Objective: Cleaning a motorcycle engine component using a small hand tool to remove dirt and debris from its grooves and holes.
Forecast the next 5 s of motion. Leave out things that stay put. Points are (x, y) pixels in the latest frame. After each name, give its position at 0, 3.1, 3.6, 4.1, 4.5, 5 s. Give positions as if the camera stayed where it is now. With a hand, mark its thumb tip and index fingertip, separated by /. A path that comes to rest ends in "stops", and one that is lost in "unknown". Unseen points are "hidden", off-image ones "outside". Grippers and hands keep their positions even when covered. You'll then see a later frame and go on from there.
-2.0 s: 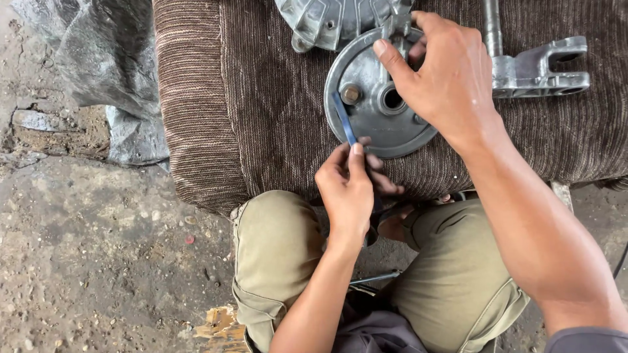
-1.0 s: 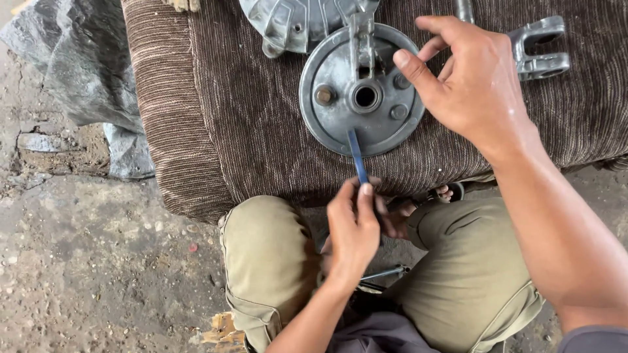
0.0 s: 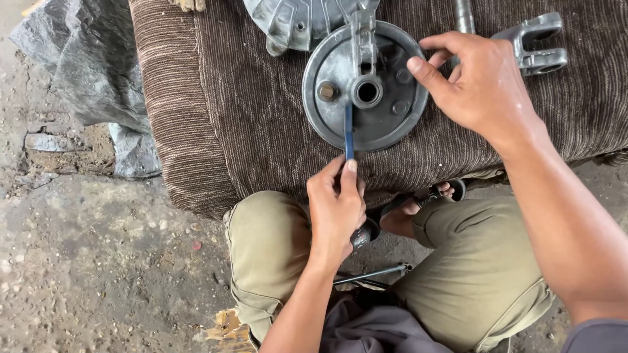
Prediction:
small blue hand brush: (349, 143) (350, 110) (351, 109) (348, 114) (397, 103) (512, 77)
left hand: (354, 164)/(365, 177) (354, 127)/(369, 119) (354, 125)/(369, 115) (351, 133)/(367, 130) (393, 130)/(403, 122) (481, 70)/(456, 77)
right hand: (411, 66)/(421, 47) outside unknown

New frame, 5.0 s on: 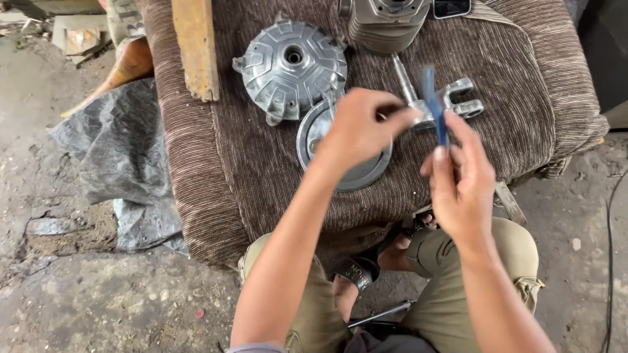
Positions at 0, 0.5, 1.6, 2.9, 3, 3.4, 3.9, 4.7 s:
small blue hand brush: (440, 123) (375, 142) (369, 199) (388, 194) (400, 181) (396, 181) (391, 161) (376, 124)
left hand: (419, 121)/(405, 127) (358, 161)/(333, 85) (360, 162)/(332, 90) (358, 161)/(331, 90) (358, 161)/(331, 89) (358, 160)/(332, 89) (356, 159)/(332, 89) (348, 159)/(333, 90)
right hand: (434, 155)/(439, 118) (381, 170)/(380, 140) (375, 226)/(375, 196) (405, 212)/(388, 191) (416, 206)/(400, 184) (398, 200)/(401, 174) (392, 178)/(397, 154) (393, 144)/(379, 118)

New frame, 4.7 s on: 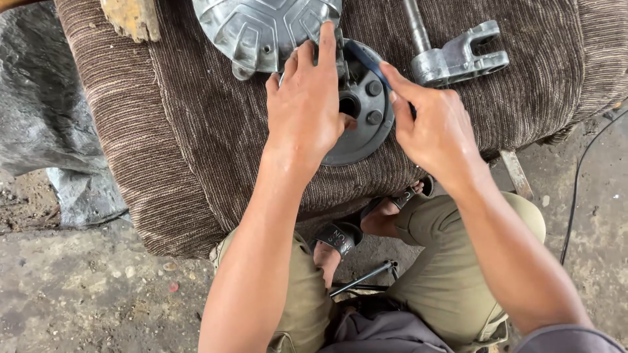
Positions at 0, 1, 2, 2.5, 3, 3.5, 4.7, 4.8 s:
small blue hand brush: (383, 76) (399, 86) (398, 69) (364, 59) (378, 68) (394, 78) (389, 87) (392, 95)
right hand: (403, 105)/(386, 68) (418, 105)/(395, 73) (409, 88)/(389, 57) (377, 84)/(369, 50) (399, 99)/(381, 60) (411, 102)/(396, 67) (410, 107)/(389, 79) (410, 113)/(389, 84)

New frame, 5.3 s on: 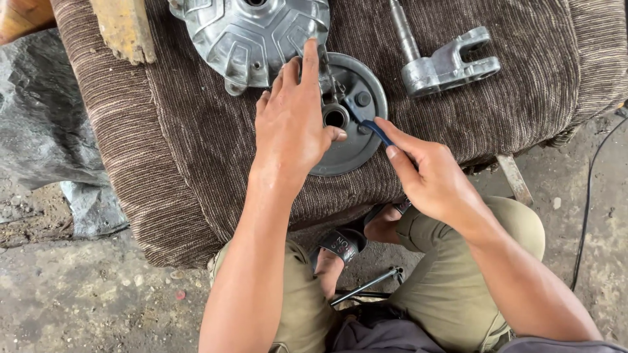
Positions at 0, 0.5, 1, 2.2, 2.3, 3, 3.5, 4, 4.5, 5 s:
small blue hand brush: (377, 130) (377, 105) (373, 107) (355, 110) (356, 107) (373, 137) (370, 122) (370, 128) (370, 131) (349, 180)
right hand: (392, 153)/(376, 118) (425, 123)/(386, 112) (406, 115)/(385, 101) (362, 122)/(369, 146) (363, 117)/(367, 141) (386, 152)/(377, 148) (379, 146)/(372, 117) (374, 152)/(370, 126) (376, 155)/(370, 130) (356, 197)/(347, 173)

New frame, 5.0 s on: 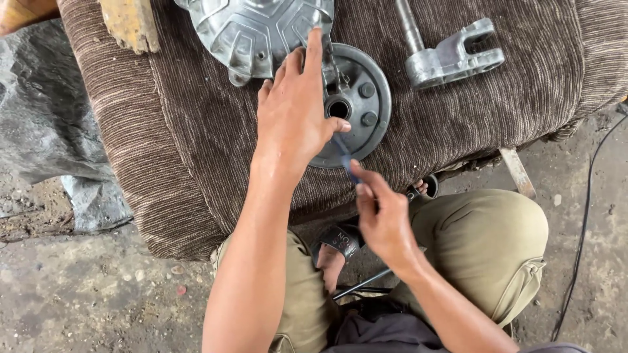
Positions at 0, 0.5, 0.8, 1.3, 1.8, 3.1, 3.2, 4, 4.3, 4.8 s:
small blue hand brush: (352, 171) (363, 168) (349, 170) (346, 160) (344, 160) (398, 131) (407, 123) (408, 120) (413, 136) (392, 184)
right hand: (359, 188)/(350, 164) (380, 181)/(361, 164) (366, 176)/(344, 160) (370, 164)/(344, 157) (367, 158)/(338, 156) (423, 146)/(394, 131) (425, 142)/(399, 123) (425, 136)/(409, 114) (428, 146)/(415, 124) (409, 192)/(391, 172)

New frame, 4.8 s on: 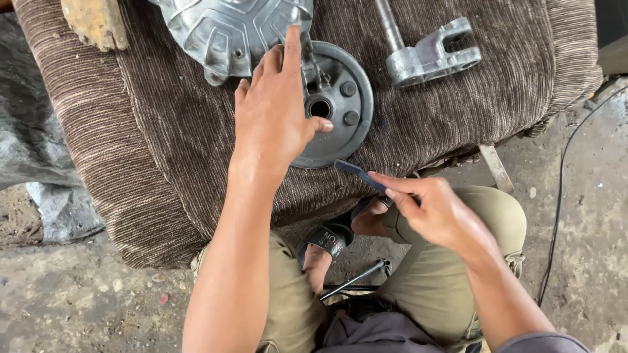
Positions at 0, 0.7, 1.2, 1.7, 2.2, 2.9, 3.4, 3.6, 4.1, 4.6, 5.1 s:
small blue hand brush: (376, 183) (394, 156) (376, 162) (367, 165) (334, 173) (342, 165) (387, 148) (371, 168) (391, 147) (374, 132) (373, 148)
right hand: (393, 190)/(375, 172) (409, 174)/(395, 152) (391, 183)/(374, 162) (385, 184)/(370, 161) (358, 187)/(334, 169) (365, 171)/(342, 161) (407, 164)/(386, 146) (388, 179)/(377, 162) (392, 172)/(394, 136) (377, 151)/(379, 120) (373, 167)/(379, 135)

